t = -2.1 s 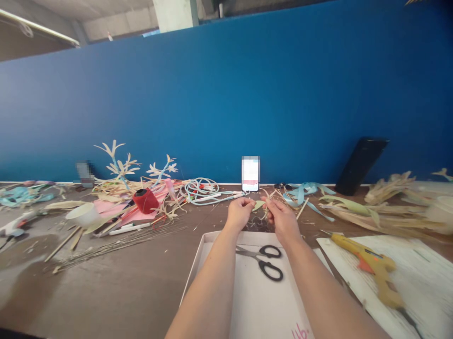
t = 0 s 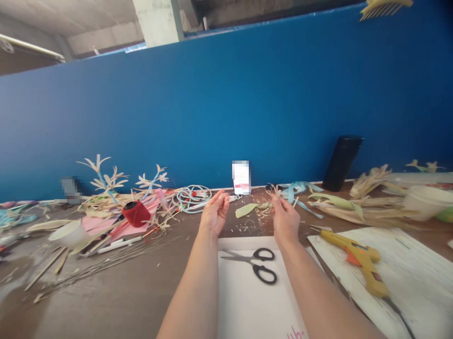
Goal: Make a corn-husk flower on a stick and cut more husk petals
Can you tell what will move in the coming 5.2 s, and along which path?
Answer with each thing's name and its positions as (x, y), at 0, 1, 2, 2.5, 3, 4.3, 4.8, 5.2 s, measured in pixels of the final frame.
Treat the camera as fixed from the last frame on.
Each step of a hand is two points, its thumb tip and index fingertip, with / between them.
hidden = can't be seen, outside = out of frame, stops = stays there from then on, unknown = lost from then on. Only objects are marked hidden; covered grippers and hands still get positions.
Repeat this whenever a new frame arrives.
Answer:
corn-husk flower on a short stick: hidden (263, 200) (235, 177) (193, 207) (195, 217) stops
left hand: (223, 197)/(222, 190) (231, 198)/(230, 193) (263, 223)/(261, 222) (261, 220)/(260, 219) unknown

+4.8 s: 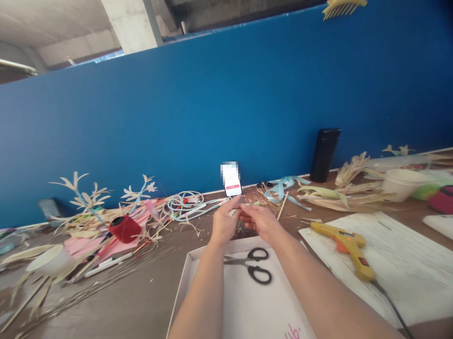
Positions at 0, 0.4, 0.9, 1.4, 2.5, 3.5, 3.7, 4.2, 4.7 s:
left hand: (242, 210)/(241, 196) (239, 216)/(241, 196) (227, 204)/(229, 197) (245, 215)/(245, 215) (241, 210)/(243, 204) (224, 198)/(231, 204) (236, 206)/(238, 200) (221, 196)/(239, 197) (203, 205)/(206, 197)
right hand: (243, 203)/(239, 207) (244, 203)/(244, 211) (255, 196)/(253, 201) (246, 201)/(242, 200) (242, 207)/(242, 209) (255, 195)/(251, 200) (254, 195)/(250, 196) (250, 198)/(246, 194) (256, 208)/(251, 210)

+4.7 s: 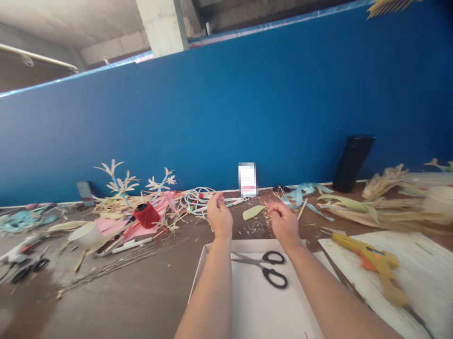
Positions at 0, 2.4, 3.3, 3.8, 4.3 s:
corn-husk flower on a short stick: hidden (201, 212) (255, 205) stops
left hand: (221, 201)/(224, 194) (207, 216)/(208, 219) (254, 209)/(256, 212) (254, 209)/(254, 206) (254, 208)/(254, 204)
right hand: (274, 211)/(268, 212) (265, 215)/(259, 215) (257, 212)/(251, 207) (257, 211)/(251, 208) (254, 212)/(251, 214)

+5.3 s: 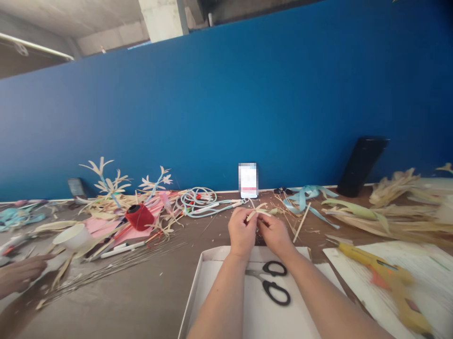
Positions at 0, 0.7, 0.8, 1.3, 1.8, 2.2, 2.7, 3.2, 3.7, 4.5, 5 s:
corn-husk flower on a short stick: (256, 211) (259, 211) (259, 212) (256, 209) (256, 211) (254, 210) (229, 202) (206, 207) (186, 212) (175, 217) (166, 232)
left hand: (254, 214)/(259, 214) (260, 214)/(257, 206) (260, 214)/(257, 206) (254, 212)/(257, 215) (254, 214)/(256, 215) (253, 214)/(254, 213) (231, 209)/(233, 209) (211, 209)/(213, 209) (192, 213)/(195, 213) (189, 219)/(192, 221) (138, 226)/(137, 222)
right hand: (256, 218)/(249, 216) (260, 217)/(254, 214) (260, 218)/(254, 215) (256, 218)/(252, 220) (256, 217)/(254, 216) (255, 217)/(253, 220) (254, 218)/(252, 216) (256, 218)/(253, 215) (240, 221)/(236, 218) (230, 221)/(226, 219) (230, 220)/(227, 218)

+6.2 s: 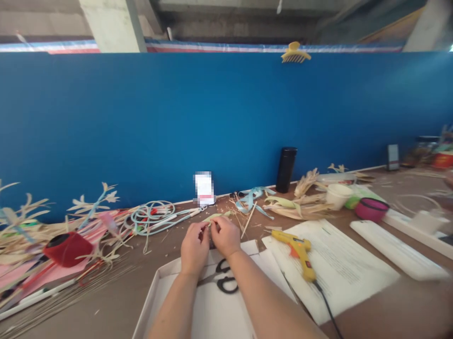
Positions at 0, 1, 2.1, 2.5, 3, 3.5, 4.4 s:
left hand: (207, 229)/(209, 224) (197, 237)/(201, 233) (199, 238)/(203, 236) (200, 238)/(203, 236) (199, 238)/(203, 236) (201, 239)/(205, 238) (200, 269)/(186, 281)
right hand: (215, 223)/(210, 222) (272, 259)/(272, 264) (291, 281)/(290, 282) (291, 267)/(290, 272) (232, 259)/(234, 260) (244, 232)/(245, 236) (270, 247)/(269, 252)

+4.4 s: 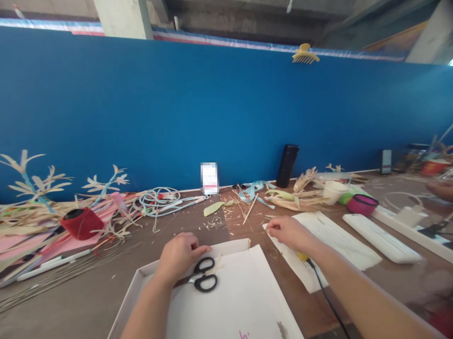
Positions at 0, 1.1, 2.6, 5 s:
left hand: (207, 246)/(194, 255) (205, 249)/(192, 257) (218, 215)/(213, 227) (210, 213)/(214, 209)
right hand: (270, 230)/(269, 234) (247, 214)/(246, 216) unknown

